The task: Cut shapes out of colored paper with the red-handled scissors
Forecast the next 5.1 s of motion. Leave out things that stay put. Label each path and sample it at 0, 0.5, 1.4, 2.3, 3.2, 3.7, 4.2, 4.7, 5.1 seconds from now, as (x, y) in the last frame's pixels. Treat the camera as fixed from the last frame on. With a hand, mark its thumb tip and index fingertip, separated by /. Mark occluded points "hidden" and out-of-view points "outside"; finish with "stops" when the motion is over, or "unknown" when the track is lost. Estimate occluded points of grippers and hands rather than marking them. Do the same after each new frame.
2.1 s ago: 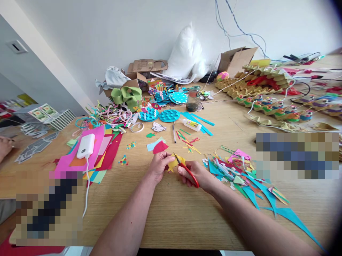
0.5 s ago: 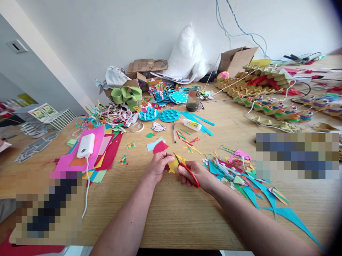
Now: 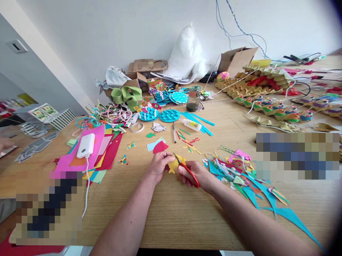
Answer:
yellow paper fish cutout: (174, 164) (174, 164) (173, 164) (173, 164) (168, 154) stops

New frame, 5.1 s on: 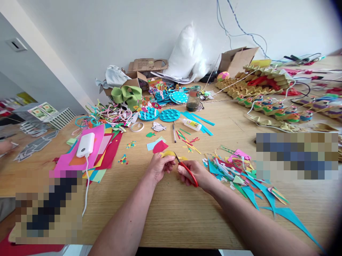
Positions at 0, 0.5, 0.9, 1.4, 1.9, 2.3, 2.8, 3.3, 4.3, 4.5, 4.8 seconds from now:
yellow paper fish cutout: (169, 154) (169, 154) (169, 154) (169, 154) (168, 153) (166, 151) (170, 157) (171, 159) (175, 163) stops
left hand: (176, 157)/(173, 160) (176, 157)/(174, 160) (176, 157)/(174, 160) (176, 157)/(174, 160) (175, 154)/(173, 158) (173, 151)/(170, 150) (175, 154)/(171, 153) (175, 155)/(171, 155) (177, 156)/(174, 157) stops

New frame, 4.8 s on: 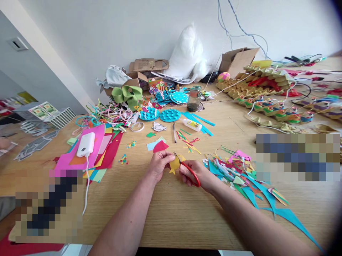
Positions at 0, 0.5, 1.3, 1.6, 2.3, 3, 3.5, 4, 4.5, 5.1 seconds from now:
red-handled scissors: (188, 169) (187, 169) (188, 169) (188, 169) (195, 161) (176, 178) (202, 173) (194, 163) (197, 161) (197, 161)
yellow paper fish cutout: (175, 164) (174, 164) (174, 164) (174, 164) (164, 159) (152, 153) (160, 153) (176, 164) (181, 158) (179, 159)
yellow paper offcut: hidden hidden hidden hidden (172, 169) (164, 168) (193, 184) stops
left hand: (176, 157)/(173, 158) (176, 157)/(173, 158) (176, 157)/(174, 159) (176, 157)/(174, 158) (164, 152)/(163, 153) (154, 146)/(152, 150) (160, 148)/(159, 149) (177, 157)/(175, 158) (180, 161)/(177, 163) (177, 157)/(176, 159)
right hand: (175, 168)/(182, 176) (175, 169)/(183, 176) (176, 169)/(183, 177) (176, 170)/(183, 176) (195, 151)/(188, 169) (177, 176)/(172, 171) (201, 173)/(201, 175) (180, 161)/(185, 159) (182, 159)/(188, 156) (182, 159)/(188, 155)

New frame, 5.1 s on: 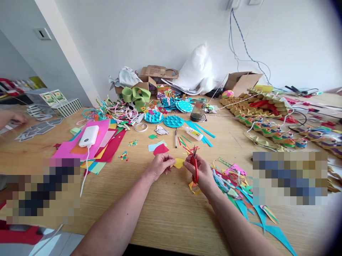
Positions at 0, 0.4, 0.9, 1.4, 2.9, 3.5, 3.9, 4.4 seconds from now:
red-handled scissors: (196, 166) (196, 167) (192, 169) (195, 168) (192, 169) stops
yellow paper fish cutout: (179, 163) (180, 169) (178, 161) (168, 148) (154, 137) stops
left hand: (177, 160)/(175, 163) (182, 169)/(178, 170) (179, 164)/(177, 165) (166, 149)/(164, 151) (156, 152)/(156, 150) (159, 154)/(154, 151) (158, 156)/(155, 151) (159, 157)/(157, 148)

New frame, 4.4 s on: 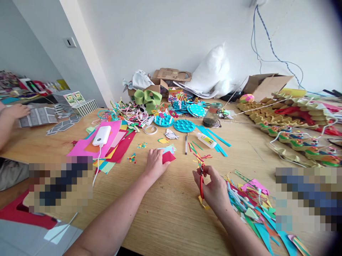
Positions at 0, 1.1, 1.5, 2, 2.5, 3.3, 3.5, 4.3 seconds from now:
red-handled scissors: (201, 182) (201, 182) (203, 182) (203, 181) (203, 181) (193, 189) stops
small red paper piece: (168, 157) (170, 164) (177, 165) (184, 167) (180, 168) (176, 159) (176, 161) (175, 162)
left hand: (168, 162)/(166, 152) (168, 161)/(170, 159) (174, 160)/(171, 156) (185, 173)/(185, 173) (181, 172)/(181, 173) (181, 164)/(180, 166) (182, 166)/(181, 167) (182, 168)/(182, 170)
right hand: (195, 172)/(199, 174) (195, 173)/(198, 175) (190, 175)/(194, 173) (188, 176)/(194, 173) (191, 172)/(196, 171) (179, 183)/(189, 192) stops

